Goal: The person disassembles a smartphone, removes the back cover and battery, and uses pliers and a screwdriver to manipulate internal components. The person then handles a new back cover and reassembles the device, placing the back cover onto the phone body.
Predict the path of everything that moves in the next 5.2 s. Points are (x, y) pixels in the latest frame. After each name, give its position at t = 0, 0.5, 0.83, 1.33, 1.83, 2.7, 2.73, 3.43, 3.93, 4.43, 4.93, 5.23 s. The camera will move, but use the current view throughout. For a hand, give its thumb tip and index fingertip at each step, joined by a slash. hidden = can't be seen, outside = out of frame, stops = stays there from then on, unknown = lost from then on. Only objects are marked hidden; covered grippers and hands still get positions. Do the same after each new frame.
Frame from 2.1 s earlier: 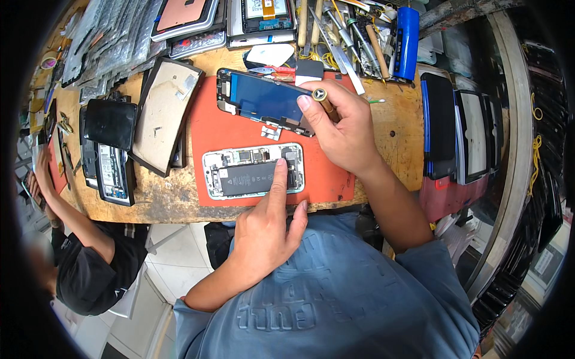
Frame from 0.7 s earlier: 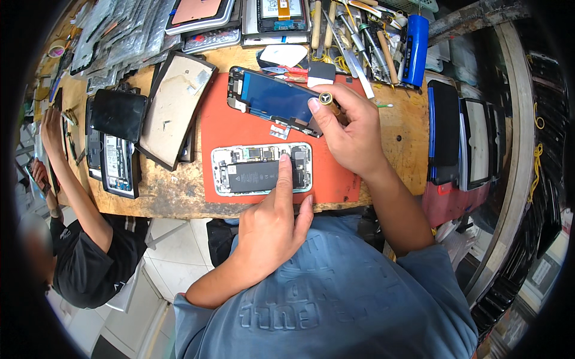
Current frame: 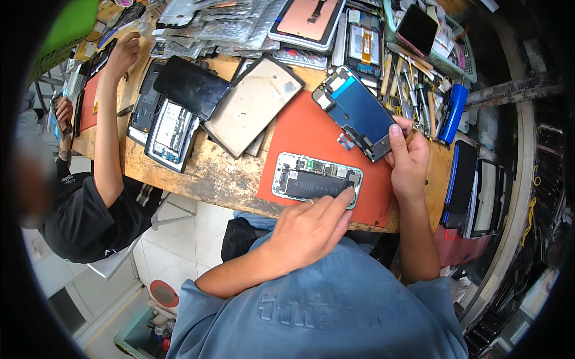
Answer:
blue-backed phone screen assembly: (357, 113) (313, 103) (279, 101) stops
opened phone body with battery: (317, 181) (317, 181) (317, 181) (316, 183) (325, 174) (356, 148) stops
brass screwdriver: (409, 135) (364, 113) (333, 101) hidden hidden (319, 189) (318, 189) hidden hidden hidden hidden (289, 189)
left hand: (342, 216)/(347, 193) (243, 114)/(240, 112) (229, 148)/(226, 147) (226, 157)/(226, 156) (256, 168)/(252, 167) (277, 207)/(286, 193) (277, 208)/(286, 193) (272, 210)/(275, 201) (276, 207)/(279, 195) (272, 201)/(279, 190) (276, 192)/(282, 184) (281, 193)/(282, 185)
right hand: (393, 127)/(384, 122) (352, 103)/(345, 102) (315, 104)/(316, 100) (339, 218)/(350, 171) (346, 207)/(362, 165) (309, 189)/(315, 181) (307, 190)/(312, 181) (283, 211)/(288, 205) (296, 204)/(295, 196) (285, 195)/(288, 184) (293, 194)/(289, 184) (299, 193)/(290, 183)

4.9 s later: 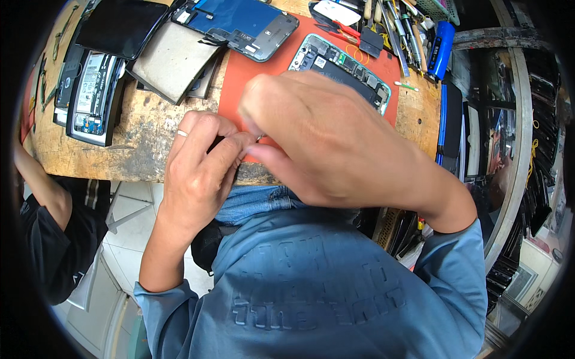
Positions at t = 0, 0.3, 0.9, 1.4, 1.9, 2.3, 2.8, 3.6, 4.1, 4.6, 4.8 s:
brass screwdriver: hidden (260, 137) hidden hidden (267, 131) (335, 142) hidden hidden hidden hidden hidden
small metal bracket: hidden (256, 142) hidden hidden (255, 139) (255, 129) hidden hidden hidden hidden hidden
black smartphone: outside outside outside outside outside outside outside (408, 33) (409, 28) stops
left hand: (239, 150)/(247, 135) (245, 150)/(246, 138) (247, 153)/(245, 142) (249, 149)/(248, 139) (243, 149)/(246, 137) (242, 132)/(241, 125) (255, 127)/(259, 123) (252, 130)/(246, 133) (248, 122)/(244, 121) (273, 126)/(271, 120) (285, 122)/(278, 115)
right hand: (268, 143)/(262, 126) (276, 142)/(262, 125) (267, 149)/(263, 125) (270, 143)/(264, 123) (275, 129)/(272, 113) (341, 106)/(332, 99) (301, 124)/(297, 122) (417, 66)/(410, 74) outside outside outside

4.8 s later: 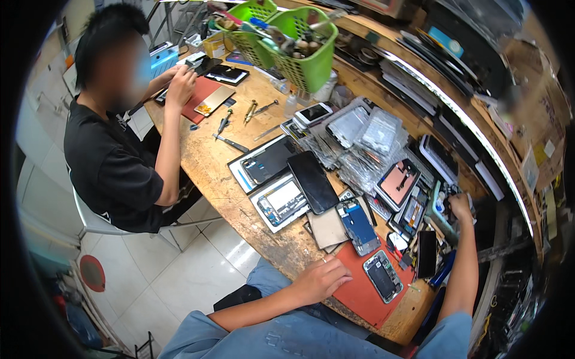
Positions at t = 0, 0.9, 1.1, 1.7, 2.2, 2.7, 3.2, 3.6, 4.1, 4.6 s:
grey and orange pliers: hidden (461, 187) (465, 200) (421, 294) (403, 303) stops
grey-backed phone screen panel: (439, 156) (439, 156) (439, 156) (439, 156) (380, 237) (408, 211) (400, 183) (398, 173) (402, 165) (404, 158)
bubble-wrapped phone screen: hidden (429, 198) (429, 198) (429, 198) (429, 198) (429, 198) (432, 182) (423, 173) (428, 166) (420, 173)
left hand: (349, 280)/(348, 276) (338, 276)/(337, 273) (350, 276)/(348, 274) (335, 284)/(337, 281) (358, 264)/(360, 260) (395, 214)/(390, 212) (412, 190)/(411, 197) (408, 179)/(408, 186) (414, 170)/(413, 175) (419, 164)/(413, 171)
right hand: (450, 200)/(450, 201) (463, 194)/(465, 194) (464, 202)/(466, 202) (411, 302)/(416, 304) (401, 251)/(410, 243) (428, 221)/(425, 223) (432, 194)/(437, 194) (435, 176)/(429, 182) (441, 174)/(437, 179) (436, 167)/(433, 176)

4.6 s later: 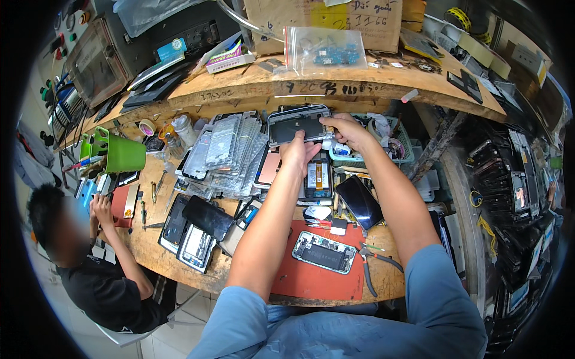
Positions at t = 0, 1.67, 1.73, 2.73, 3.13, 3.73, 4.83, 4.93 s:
grey-backed phone screen panel: (298, 129) (307, 108) (307, 108) hidden hidden hidden hidden hidden
bubble-wrapped phone screen: (301, 138) (319, 141) (321, 139) (254, 129) (235, 136) (235, 136) hidden hidden
left hand: (301, 128)/(304, 137) (286, 113)/(287, 115) (285, 111)/(283, 113) (260, 277)/(259, 274) (260, 277)/(257, 273) (256, 273)/(255, 271) unknown
right hand: (319, 118)/(325, 127) (346, 153)/(343, 147) (347, 150)/(345, 145) (270, 102)/(262, 99) (298, 127)/(296, 124) (359, 257)/(352, 250) (308, 332)/(304, 323) (316, 327)/(313, 319)

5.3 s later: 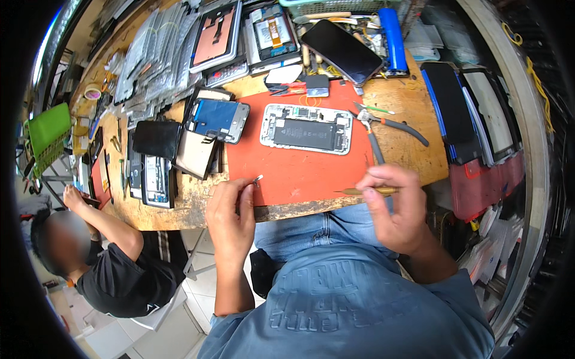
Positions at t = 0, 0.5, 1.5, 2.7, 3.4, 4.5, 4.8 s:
brass screwdriver: (370, 190) hidden hidden hidden (351, 229) (280, 186) (293, 175)
small metal bracket: (258, 179) (262, 179) (270, 179) (270, 179) (270, 179) hidden hidden
grey and orange pliers: (379, 127) (379, 127) (307, 190) (282, 220) (284, 219) (273, 229) (277, 224)
left hand: (248, 188)/(247, 181) (260, 180)/(258, 175) (243, 198)/(243, 192) (277, 227)/(306, 217) (273, 226)/(301, 214) (256, 239)/(288, 214) (257, 230)/(296, 212)
right hand: (366, 191)/(368, 173) (331, 179)/(316, 151) (334, 219)/(328, 178) (302, 237)/(288, 232) (321, 230)/(323, 227) (281, 189)/(286, 185) (286, 195)/(272, 185)

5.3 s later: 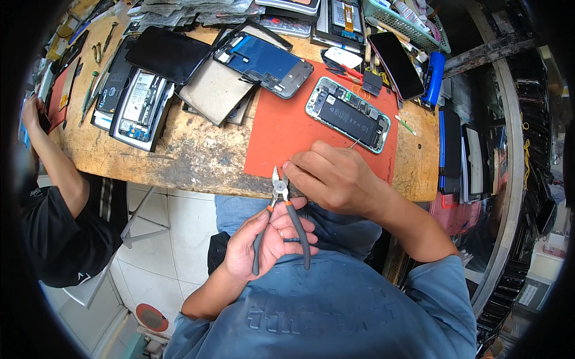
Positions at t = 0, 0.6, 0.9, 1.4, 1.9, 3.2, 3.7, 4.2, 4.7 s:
brass screwdriver: (352, 146) (348, 146) (350, 145) (348, 145) (350, 155) (309, 153) (302, 156) (295, 159) (304, 140)
left hand: (257, 209)/(302, 200) (252, 208)/(294, 206) (260, 210)/(301, 207) (255, 208)/(294, 211) (270, 211)/(297, 212) (266, 208)/(294, 214) stops
right hand: (300, 186)/(295, 167) (303, 184)/(295, 172) (303, 180)/(295, 171) (303, 186)/(296, 177) (330, 160)/(328, 145) (298, 157)/(303, 146) (289, 171)/(288, 163) (297, 170)/(286, 156) (310, 137)/(313, 118)

